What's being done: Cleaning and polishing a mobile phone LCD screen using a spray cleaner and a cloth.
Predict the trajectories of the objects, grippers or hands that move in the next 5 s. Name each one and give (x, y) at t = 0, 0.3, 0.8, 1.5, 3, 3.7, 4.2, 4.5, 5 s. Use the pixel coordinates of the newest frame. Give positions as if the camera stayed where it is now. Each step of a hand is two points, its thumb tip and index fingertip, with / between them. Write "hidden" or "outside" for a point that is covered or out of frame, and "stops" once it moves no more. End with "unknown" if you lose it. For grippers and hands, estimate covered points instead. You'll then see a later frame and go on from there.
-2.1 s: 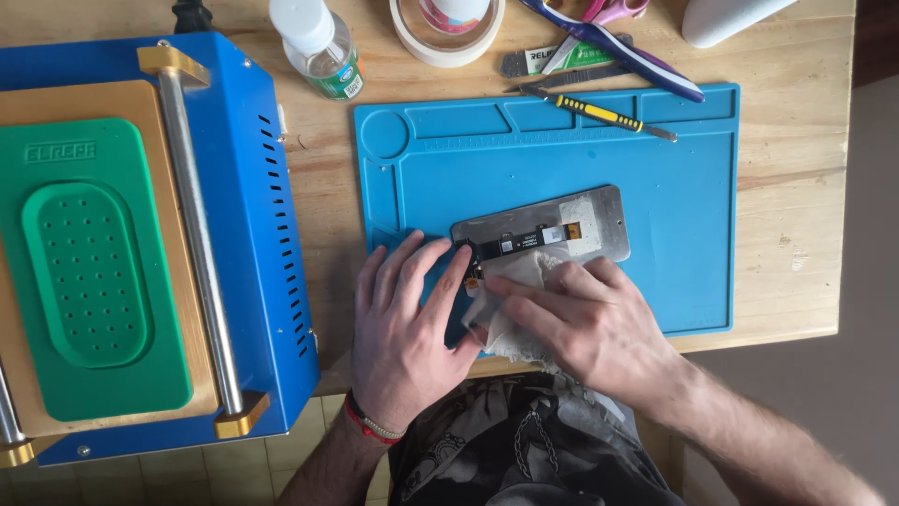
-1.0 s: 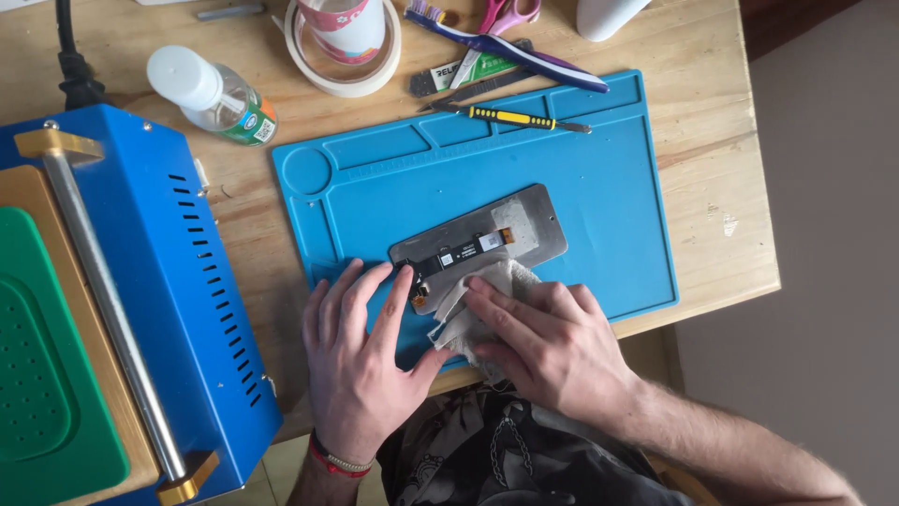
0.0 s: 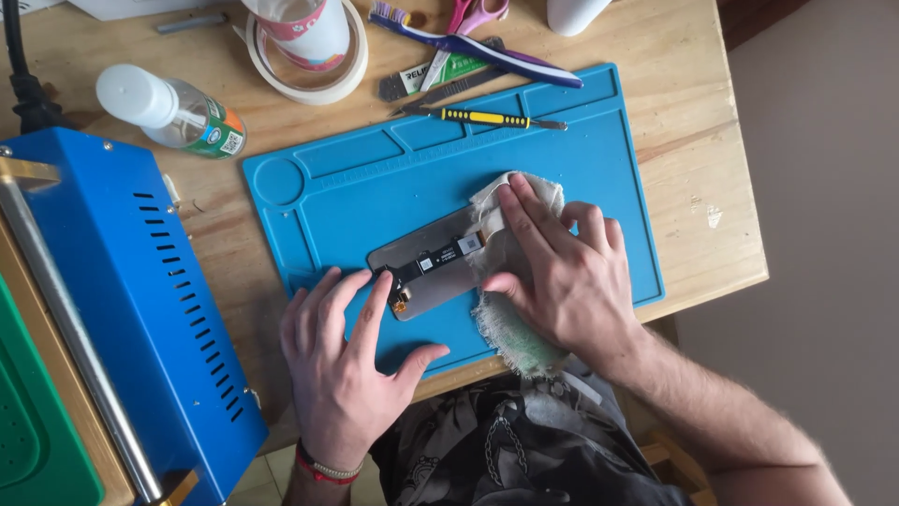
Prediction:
white frayed cloth: (508, 260) (503, 269) (496, 299) (495, 302) (417, 386) (390, 377) (417, 355) (422, 358) (415, 361)
clear trigger spray bottle with pink label: (305, 28) (305, 28) (305, 28) (305, 28) (305, 28) (475, 265) (538, 422) (531, 420) (514, 422)
left hand: (451, 347)/(388, 278) (449, 344)/(388, 278) (447, 343)/(389, 275) (447, 341)/(390, 276) (384, 381)/(407, 395) (338, 371)/(389, 351) (364, 364)/(400, 319) (373, 370)/(404, 320) (357, 375)/(406, 321)
right hand: (486, 295)/(506, 200) (483, 316)/(507, 214) (470, 353)/(489, 252) (487, 347)/(492, 276) (391, 302)/(369, 274) (447, 232)/(415, 205) (522, 421)/(467, 379) (508, 430)/(460, 399) (484, 442)/(451, 395)

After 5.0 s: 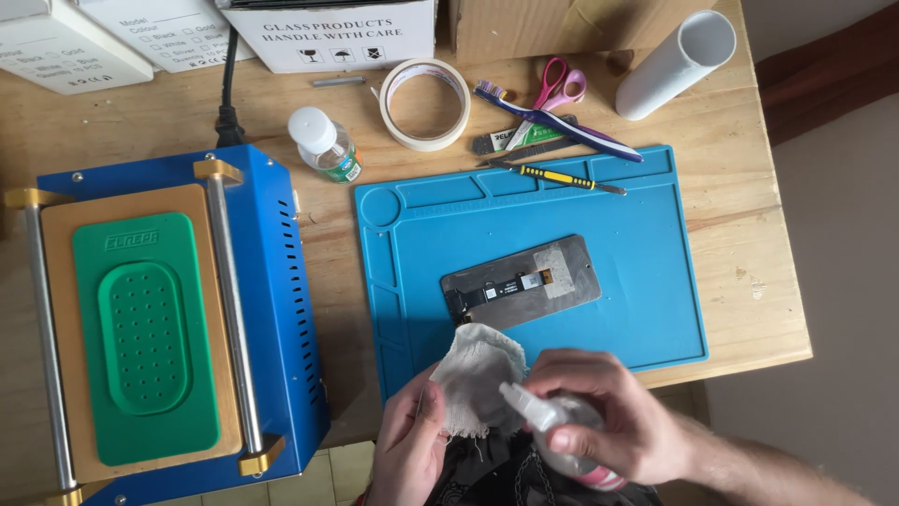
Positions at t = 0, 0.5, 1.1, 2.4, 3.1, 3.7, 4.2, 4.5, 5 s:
white frayed cloth: (479, 377) (476, 393) (546, 438) (575, 305) (549, 267) (558, 311) (554, 306) (549, 299) (538, 263)
clear trigger spray bottle with pink label: (573, 439) (407, 56) (424, 110) stops
left hand: (431, 379)/(472, 342) (478, 417)/(472, 405) (549, 412)/(535, 412) (562, 372)/(526, 287) (559, 373)/(522, 290) (564, 383)/(515, 296) (563, 380)/(509, 288) (561, 375)/(508, 289) (558, 382)/(508, 295)
right hand: (556, 440)/(516, 406) (374, 35)/outside (565, 458)/(557, 456) (553, 363)/(573, 296) (521, 348)/(546, 267) (533, 392)/(557, 301) (536, 374)/(558, 293) (530, 371)/(550, 292) (522, 342)/(540, 269)

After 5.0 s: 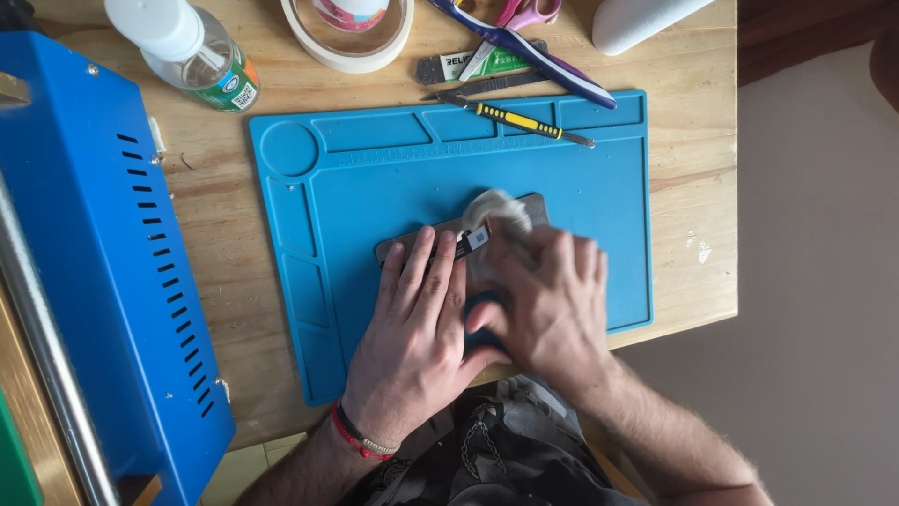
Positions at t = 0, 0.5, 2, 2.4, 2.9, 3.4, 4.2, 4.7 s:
phone LCD screen: (466, 249) (470, 251) (475, 248) (477, 250) (481, 257) (494, 254) (498, 285) (580, 265)
white frayed cloth: (494, 225) (511, 268) (545, 258) (564, 229) (567, 249) (654, 322) (658, 301) (661, 300)
left hand: (510, 355)/(459, 263) (513, 347)/(461, 258) (514, 359)/(465, 257) (515, 362)/(464, 257) (508, 359)/(477, 263) (476, 288)/(433, 223) (479, 302)/(454, 258) (550, 283)/(551, 287)
right hand: (476, 321)/(495, 230) (493, 354)/(504, 258) (524, 300)/(528, 268) (537, 261)/(537, 219) (538, 300)/(540, 249) (715, 308)/(660, 300) (723, 295)/(675, 286) (726, 292)/(677, 283)

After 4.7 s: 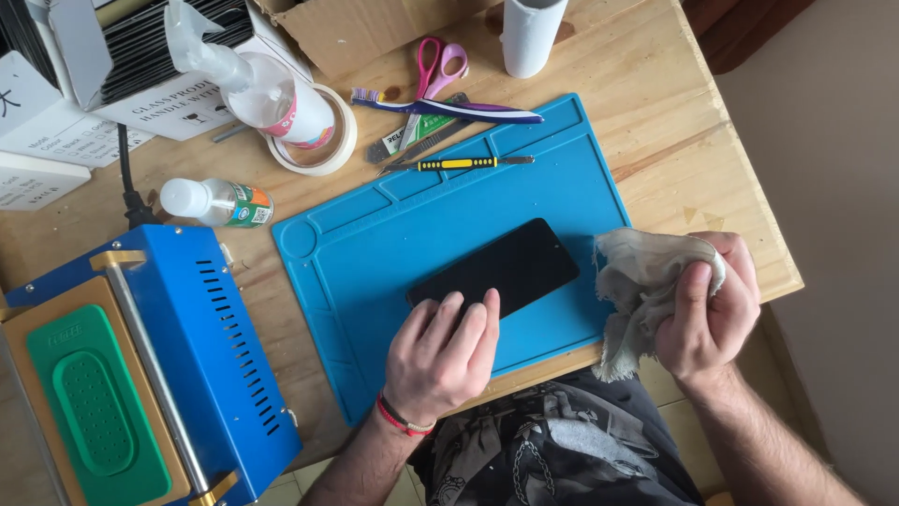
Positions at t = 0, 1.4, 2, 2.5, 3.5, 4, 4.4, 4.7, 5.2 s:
phone LCD screen: (496, 275) (432, 300) (423, 307) (432, 303) (450, 292) (450, 293) (448, 292) (451, 289) (416, 310)
white frayed cloth: (643, 288) (515, 289) (498, 281) (511, 268) (568, 298) (508, 267) (503, 267) (529, 315) (474, 268)
left hand: (482, 296)/(486, 299) (425, 349)/(350, 289) (430, 350)/(350, 285) (433, 351)/(339, 285) (472, 327)/(429, 272) (467, 323)/(429, 269) (463, 330)/(430, 270) (467, 322)/(429, 270) (420, 354)/(342, 287)
right hand: (703, 266)/(668, 266) (442, 384)/(487, 271) (408, 395)/(439, 267) (438, 368)/(481, 245) (586, 295)/(559, 266) (444, 366)/(482, 252) (439, 373)/(479, 252) (469, 429)/(503, 304) (433, 381)/(461, 254)

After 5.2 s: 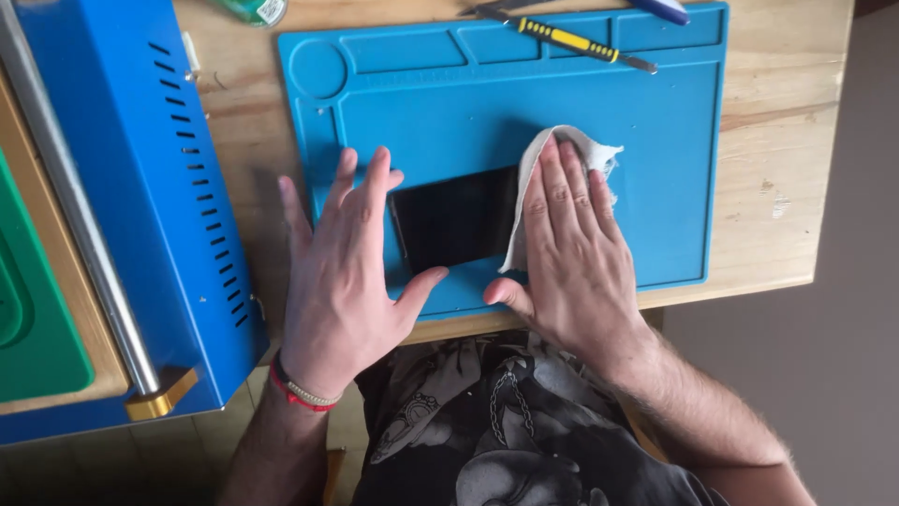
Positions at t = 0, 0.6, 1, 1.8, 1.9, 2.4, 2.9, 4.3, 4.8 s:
phone LCD screen: (471, 215) (471, 213) (469, 212) (495, 210) (507, 207) (488, 212) (518, 199) (531, 199) (480, 211)
white frayed cloth: (559, 183) (559, 210) (496, 250) (440, 218) (449, 220) (567, 251) (454, 219) (457, 209) (543, 223)
left hand: (450, 268)/(389, 159) (456, 315)/(386, 189) (466, 333)/(391, 192) (428, 347)/(361, 187) (439, 339)/(373, 188) (466, 329)/(384, 192) (418, 317)/(395, 246) (420, 309)/(398, 251) (458, 321)/(401, 239)
right hand: (476, 304)/(533, 161) (463, 343)/(532, 215) (454, 393)/(466, 278) (379, 361)/(394, 212) (385, 370)/(399, 220) (521, 344)/(574, 226) (375, 360)/(395, 198) (373, 356)/(388, 196) (456, 350)/(518, 208)

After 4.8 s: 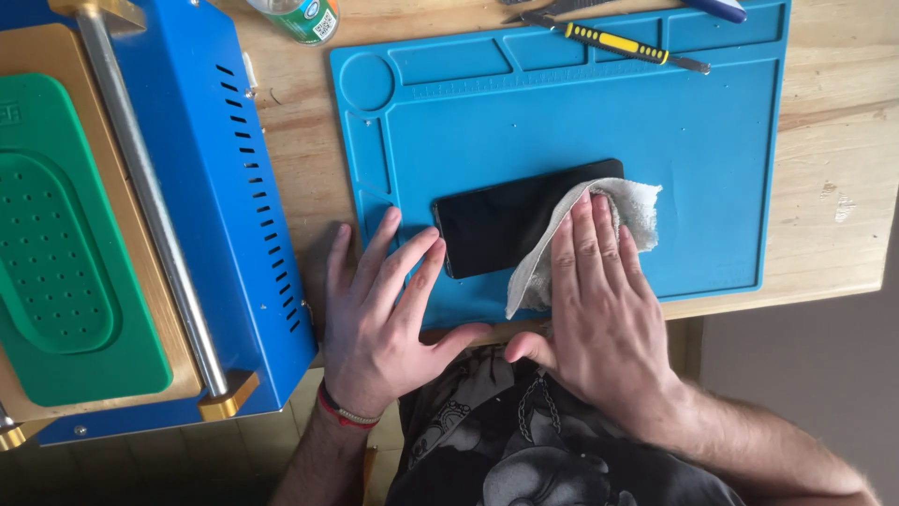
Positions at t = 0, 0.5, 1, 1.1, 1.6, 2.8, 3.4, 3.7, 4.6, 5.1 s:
phone LCD screen: (523, 219) (496, 224) (521, 216) (528, 219) (580, 210) (537, 219) (552, 244) (559, 246) (600, 235) (563, 296)
white frayed cloth: (587, 232) (560, 226) (569, 242) (618, 251) (479, 223) (719, 297) (715, 334) (582, 298) (588, 338) (730, 209)
left hand: (499, 328)/(444, 247) (501, 331)/(444, 248) (499, 326)/(447, 246) (504, 335)/(447, 247) (442, 284)/(403, 202) (489, 279)/(435, 191) (500, 266)/(492, 247) (511, 275)/(506, 249) (527, 307)/(533, 291) (508, 352)/(505, 356)
right hand: (498, 358)/(561, 216) (488, 352)/(529, 203) (497, 365)/(547, 233) (556, 308)/(634, 223) (443, 288)/(436, 215) (754, 256)/(700, 251) (723, 316)/(715, 358) (611, 311)/(599, 286) (612, 359)/(598, 312) (744, 191)/(733, 144)

